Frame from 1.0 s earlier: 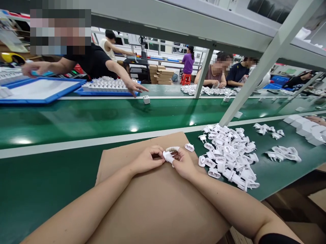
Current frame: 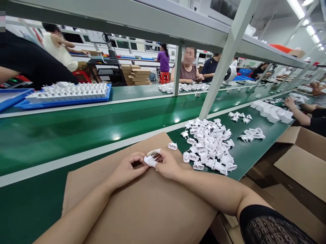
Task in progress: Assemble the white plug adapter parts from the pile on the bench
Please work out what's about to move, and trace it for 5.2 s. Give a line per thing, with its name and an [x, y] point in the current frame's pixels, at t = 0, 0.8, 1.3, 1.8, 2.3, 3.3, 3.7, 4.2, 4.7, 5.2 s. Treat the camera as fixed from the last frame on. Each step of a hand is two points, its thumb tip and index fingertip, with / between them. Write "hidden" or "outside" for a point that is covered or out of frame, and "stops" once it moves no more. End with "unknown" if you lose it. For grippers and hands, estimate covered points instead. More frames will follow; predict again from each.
white two-pin plug cap: [149, 161] [154, 159] [152, 153] [159, 155] [162, 171] [169, 162] [173, 157] [114, 178] [96, 186] [100, 189]
white adapter housing: [196, 113] [196, 113] [196, 113] [196, 113] [196, 113] [185, 115] [152, 141] [129, 169] [120, 177] [114, 183]
left hand: [150, 165]/[147, 167] [149, 159]/[147, 160] [145, 155]/[144, 158] [136, 150]/[134, 157] [136, 144]/[135, 145] [180, 119]/[176, 115] [140, 145]/[145, 136] [145, 168]/[143, 162] [147, 168]/[147, 167] [147, 169]/[146, 170]
right hand: [144, 164]/[147, 156] [144, 162]/[146, 155] [155, 154]/[155, 148] [151, 156]/[152, 150] [147, 177]/[142, 172] unknown

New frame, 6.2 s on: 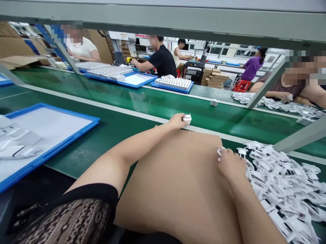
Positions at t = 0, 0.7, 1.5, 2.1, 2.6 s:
white two-pin plug cap: [188, 117] [174, 106] [180, 105] stops
white adapter housing: [186, 120] [174, 111] [181, 109] stops
white two-pin plug cap: [222, 151] [213, 152] [202, 153] [204, 152] [204, 151]
left hand: [188, 124]/[187, 121] [191, 121]/[185, 107] [202, 142]/[203, 140] [202, 147]/[201, 149] [203, 149]/[202, 151]
right hand: [225, 158]/[222, 153] [198, 156]/[194, 149] [203, 156]/[199, 150] [201, 151]/[202, 146] [200, 148]/[203, 145]

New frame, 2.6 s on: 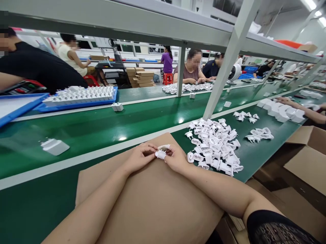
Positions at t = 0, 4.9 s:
white two-pin plug cap: [160, 155] [157, 163]
right hand: [156, 155]/[157, 149] [156, 169]/[151, 160]

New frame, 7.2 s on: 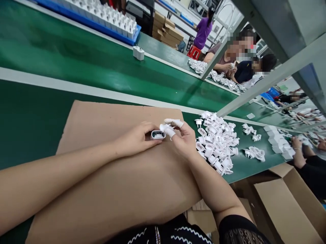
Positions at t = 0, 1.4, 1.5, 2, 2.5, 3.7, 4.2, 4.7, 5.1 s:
white two-pin plug cap: hidden [169, 155] [179, 157] [181, 122] [148, 85] [164, 72] stops
white adapter housing: [158, 135] [156, 143] [161, 144] [176, 125] [149, 91] [169, 82] stops
white two-pin plug cap: [199, 122] [199, 122] [199, 122] hidden hidden [165, 125] [165, 125] [168, 124] [165, 125]
left hand: [163, 140]/[160, 134] [164, 141]/[158, 139] [165, 142]/[160, 139] [165, 124]/[156, 118] [149, 92]/[133, 79] [169, 128]/[165, 127] [168, 126]/[165, 126] [170, 125]/[164, 124] [168, 125]/[163, 125]
right hand: [166, 128]/[164, 121] [165, 137]/[154, 132] [166, 137]/[154, 133] [179, 124]/[186, 113] [194, 131]/[193, 123] [167, 127]/[165, 125] [168, 126]/[168, 123] [171, 127]/[170, 122] [166, 127]/[167, 122]

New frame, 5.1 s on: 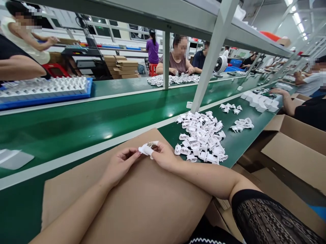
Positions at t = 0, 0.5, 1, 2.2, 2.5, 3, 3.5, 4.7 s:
white two-pin plug cap: [145, 150] [146, 150] [147, 148] [149, 170] [149, 159] [150, 143] [141, 154] [142, 154]
white adapter housing: [189, 105] [189, 105] [189, 105] [180, 109] [174, 118] [137, 163] [129, 163] [127, 165]
left hand: [141, 151]/[141, 151] [142, 153]/[141, 153] [141, 152]/[138, 153] [172, 115]/[166, 111] [153, 126]/[153, 118] [145, 161]/[147, 145] [147, 157]/[147, 155] [147, 158]/[145, 157]
right hand: [142, 152]/[143, 147] [142, 155]/[143, 147] [145, 151]/[145, 146] [139, 178]/[140, 172] [147, 164]/[142, 159] [146, 142]/[147, 137] [150, 152]/[135, 151] [152, 152]/[140, 152]

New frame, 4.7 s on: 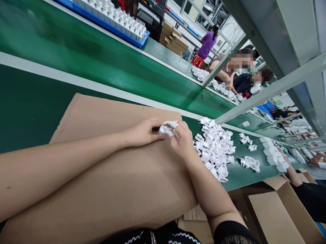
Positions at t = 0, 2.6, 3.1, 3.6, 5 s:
white two-pin plug cap: hidden hidden [186, 129] [160, 138] [159, 140]
right hand: [173, 134]/[165, 126] [186, 143]/[185, 137] [185, 133]/[183, 127] [157, 144]/[158, 140] [154, 144]/[158, 140]

